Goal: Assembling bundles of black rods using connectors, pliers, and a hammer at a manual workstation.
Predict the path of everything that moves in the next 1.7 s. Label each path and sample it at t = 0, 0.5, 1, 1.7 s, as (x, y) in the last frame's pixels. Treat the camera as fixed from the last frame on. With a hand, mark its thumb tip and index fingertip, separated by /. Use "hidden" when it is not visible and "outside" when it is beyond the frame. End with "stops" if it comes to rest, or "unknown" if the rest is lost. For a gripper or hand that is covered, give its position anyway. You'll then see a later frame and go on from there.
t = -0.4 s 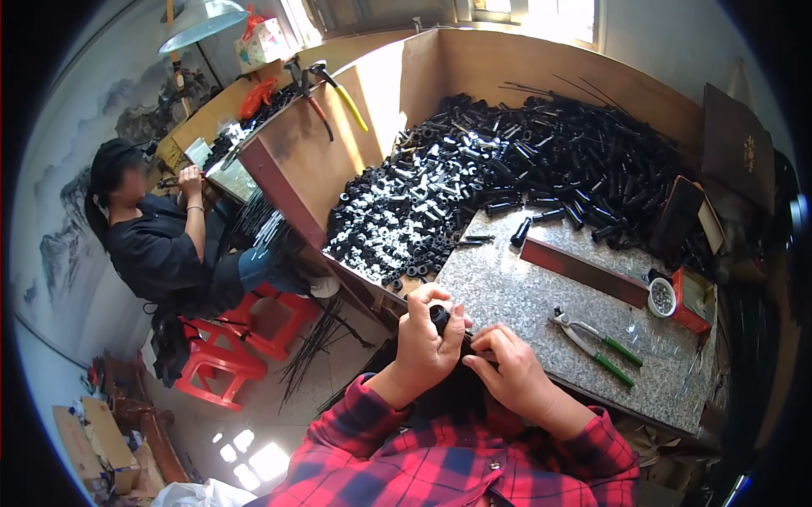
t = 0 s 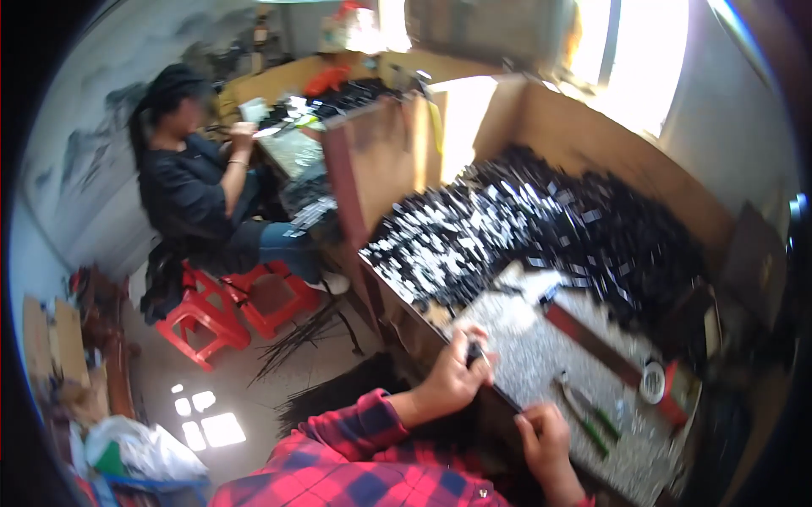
black rod bundle with round connector: (475, 354) (486, 378) (450, 383) (481, 389)
green-handled pliers: (584, 411) (585, 415) (570, 402) (586, 406)
left hand: (489, 353)/(481, 337) (503, 379)/(498, 377) (476, 383)/(469, 378) (498, 392)/(492, 387)
right hand: (518, 420)/(529, 419) (585, 424)/(593, 420) (570, 422)/(584, 419) (583, 413)/(593, 410)

